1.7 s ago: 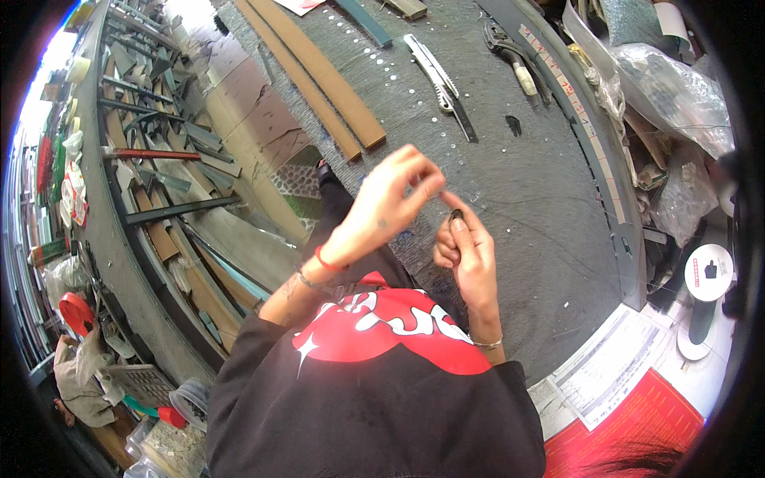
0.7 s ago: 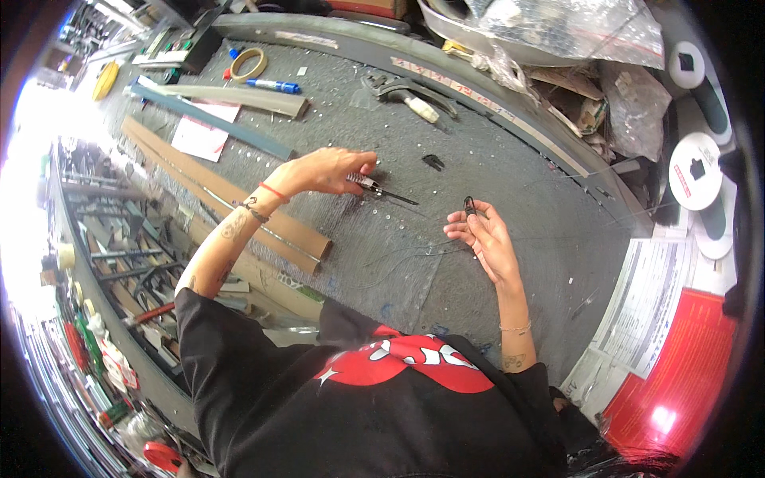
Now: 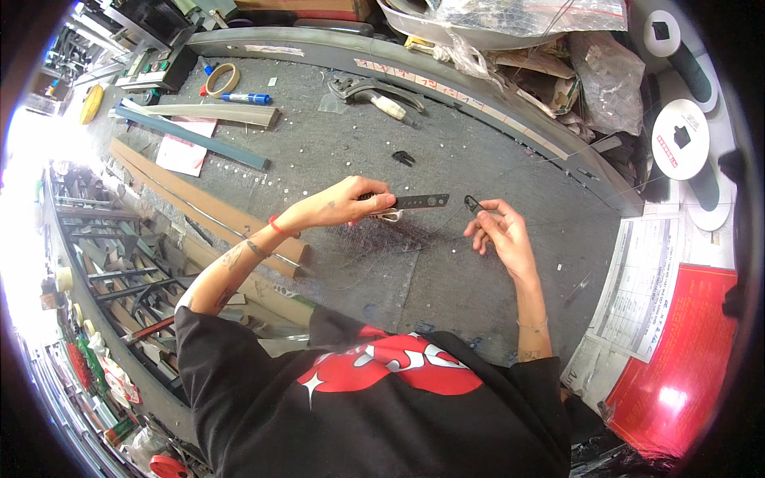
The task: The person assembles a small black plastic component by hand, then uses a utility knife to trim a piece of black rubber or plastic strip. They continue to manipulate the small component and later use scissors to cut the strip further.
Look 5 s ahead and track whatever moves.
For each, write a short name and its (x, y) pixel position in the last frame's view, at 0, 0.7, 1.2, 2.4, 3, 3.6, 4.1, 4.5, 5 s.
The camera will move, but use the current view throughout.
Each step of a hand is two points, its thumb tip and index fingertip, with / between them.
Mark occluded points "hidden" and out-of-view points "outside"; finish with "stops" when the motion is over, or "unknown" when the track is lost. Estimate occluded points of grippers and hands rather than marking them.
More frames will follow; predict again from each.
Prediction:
silver utility knife: (373, 206) (363, 231) (358, 237) (367, 249) (368, 258) (353, 251) (357, 265) (360, 270) (343, 287)
black plastic blade slider: (473, 204) (445, 228) (438, 233) (403, 243) (390, 256) (374, 244) (380, 255) (382, 259) (386, 277)
black plastic knife end cap: (404, 158) (404, 158) (404, 158) (404, 158) (404, 158) (411, 150) (402, 245) (399, 257) (400, 278)
left hand: (392, 199)/(378, 214) (387, 225)/(376, 230) (382, 232)/(369, 233) (383, 265)/(378, 241) (384, 275)/(379, 251) (371, 263)/(363, 241) (374, 273)/(371, 252) (375, 275)/(369, 256) (384, 288)/(376, 267)
right hand: (480, 212)/(475, 209) (450, 232)/(447, 229) (445, 232)/(439, 235) (407, 239)/(413, 239) (398, 256)/(406, 256) (406, 152)/(409, 146) (417, 242)/(410, 227) (412, 256)/(408, 243) (412, 275)/(403, 267)

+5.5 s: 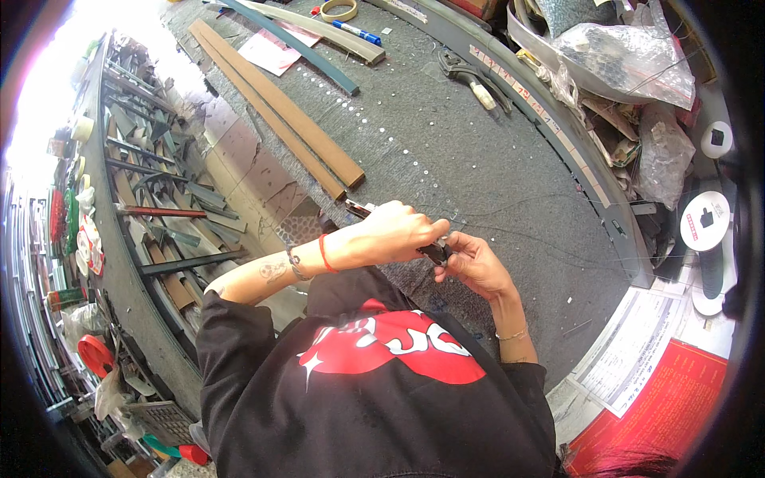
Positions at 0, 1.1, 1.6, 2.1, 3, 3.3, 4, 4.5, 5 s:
silver utility knife: (392, 229) (384, 205) (383, 207) (393, 208) (398, 206) (397, 209) (400, 202) (393, 199) (399, 196)
black plastic blade slider: (430, 250) (403, 247) (401, 253) (410, 249) (418, 250) (417, 254) (420, 243) (415, 226) (416, 221)
left hand: (419, 251)/(428, 230) (362, 195)/(405, 201) (361, 199)/(402, 211) (373, 206)/(412, 211) (378, 205)/(417, 212) (381, 217)/(417, 219) (372, 182)/(411, 186) (367, 178)/(402, 180) (380, 183)/(413, 188)
right hand: (448, 257)/(438, 247) (404, 258)/(390, 227) (404, 263)/(386, 241) (415, 256)/(394, 237) (420, 264)/(400, 230) (423, 266)/(400, 236) (424, 249)/(405, 226) (421, 234)/(401, 225) (423, 234)/(409, 230)

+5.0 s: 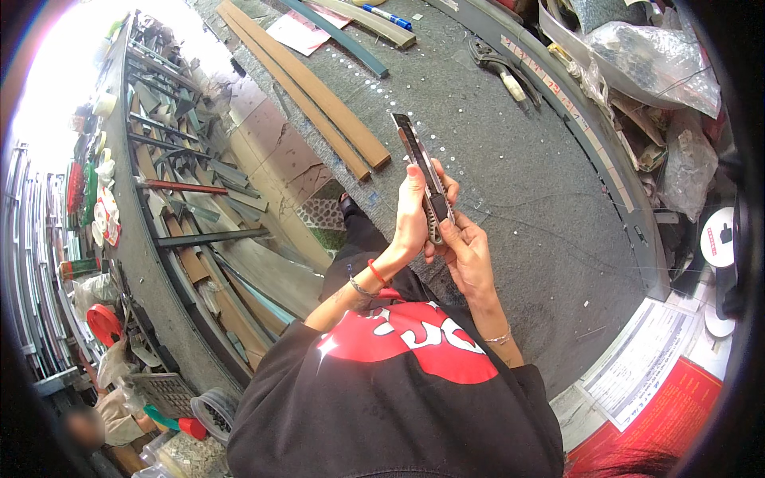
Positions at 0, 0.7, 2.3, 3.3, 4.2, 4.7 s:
silver utility knife: (424, 179) (416, 163) (449, 142) (433, 138) stops
black plastic blade slider: (440, 207) (426, 196) (456, 156) (440, 168) (446, 167) (447, 171)
left hand: (406, 165)/(439, 173) (405, 165)/(432, 171) (442, 129)/(467, 143) (414, 118)/(444, 135) stops
right hand: (446, 220)/(432, 215) (432, 222)/(421, 226) (459, 157)/(449, 169) (440, 166)/(430, 158) (450, 166)/(438, 184) (453, 170)/(436, 183)

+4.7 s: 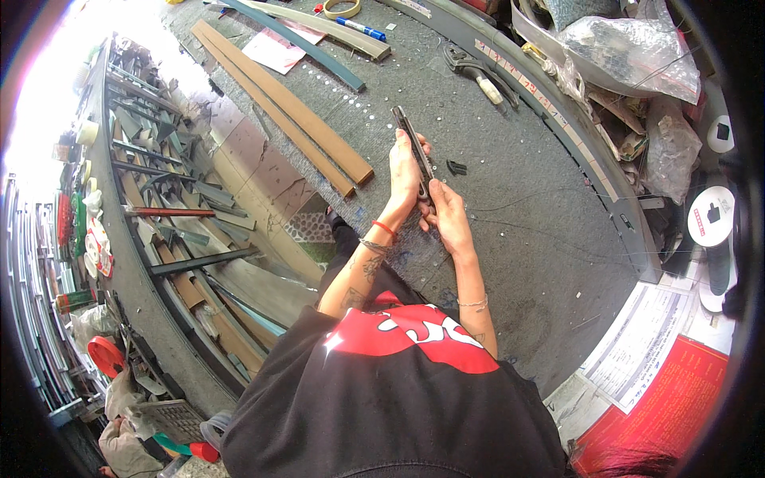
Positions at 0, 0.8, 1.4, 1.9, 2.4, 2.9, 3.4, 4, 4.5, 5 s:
silver utility knife: (416, 152) (405, 154) (398, 153) (400, 155) (398, 156) (398, 154) (394, 157) (402, 148) (421, 145) (421, 145)
black plastic blade slider: (430, 180) (418, 178) (417, 187) (420, 190) (414, 185) (410, 181) (411, 178) (467, 222) (491, 240) (461, 276)
left hand: (398, 129)/(421, 142) (382, 136)/(411, 147) (373, 137)/(404, 142) (374, 136)/(403, 142) (373, 136)/(405, 143) (371, 138)/(405, 145) (370, 138)/(402, 144) (376, 127)/(408, 127) (477, 212)/(486, 181) (463, 301)/(474, 259)
right hand: (435, 179)/(420, 193) (419, 176)/(413, 196) (416, 190)/(421, 198) (421, 190)/(419, 203) (413, 182)/(420, 199) (406, 179)/(414, 194) (408, 179)/(410, 195) (460, 225)/(462, 209) (485, 256)/(470, 237) (460, 299)/(446, 265)

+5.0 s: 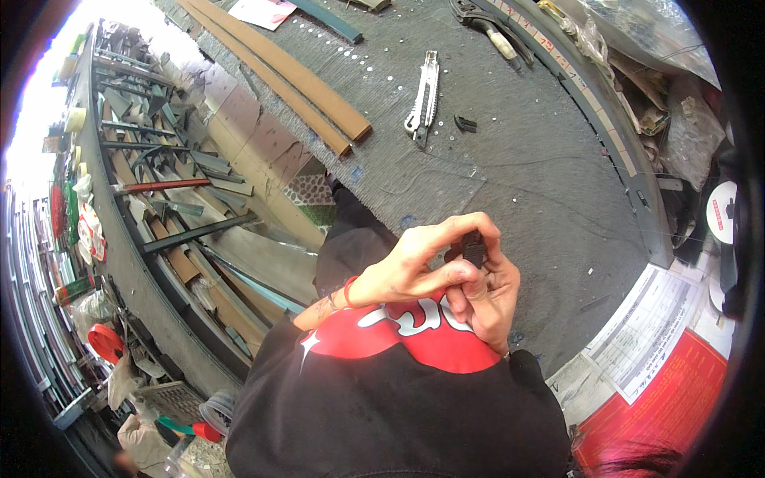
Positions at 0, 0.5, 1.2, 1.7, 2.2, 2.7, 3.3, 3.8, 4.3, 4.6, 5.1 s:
black plastic blade slider: (472, 249) (462, 280) (477, 272) (444, 325) (446, 339) (448, 337) (445, 347) (442, 333) (432, 327) (429, 308) (460, 243)
left hand: (474, 278)/(488, 229) (447, 301)/(476, 209) (462, 295)/(473, 260) (422, 357)/(452, 312) (414, 354)/(438, 328) (419, 345)/(433, 321) (403, 353)/(427, 329) (424, 345)/(427, 315) (415, 351)/(420, 308) (418, 342)/(432, 294) (444, 256)/(445, 248)
right hand: (471, 276)/(455, 234) (448, 296)/(450, 268) (479, 283)/(490, 255) (462, 322)/(465, 307) (460, 341)/(458, 327) (459, 335)/(462, 324) (446, 347)/(463, 345) (438, 343)/(458, 326) (449, 324)/(456, 312) (452, 320)/(455, 310) (464, 249)/(456, 234)

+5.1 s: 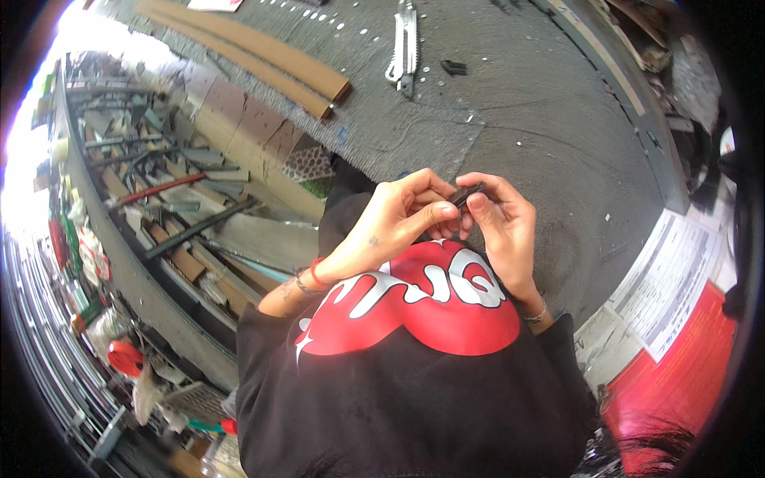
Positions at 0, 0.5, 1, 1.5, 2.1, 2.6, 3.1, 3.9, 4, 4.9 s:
black plastic blade slider: (465, 195) (444, 167) (440, 165) (520, 208) (493, 256) (466, 302) (470, 320) (475, 317) (474, 316) (471, 311)
left hand: (449, 212)/(449, 203) (458, 157)/(458, 158) (457, 166)/(457, 164) (503, 212)/(502, 198) (471, 278)/(482, 242) (438, 323)/(467, 291) (435, 343)/(472, 308) (442, 340)/(466, 303) (442, 339)/(462, 303) (437, 324)/(448, 293)
right hand: (470, 201)/(459, 185) (547, 178)/(556, 165) (555, 182)/(556, 168) (533, 215)/(526, 187) (512, 260)/(520, 247) (481, 303)/(485, 283) (495, 305)/(496, 288) (493, 303)/(500, 289) stops

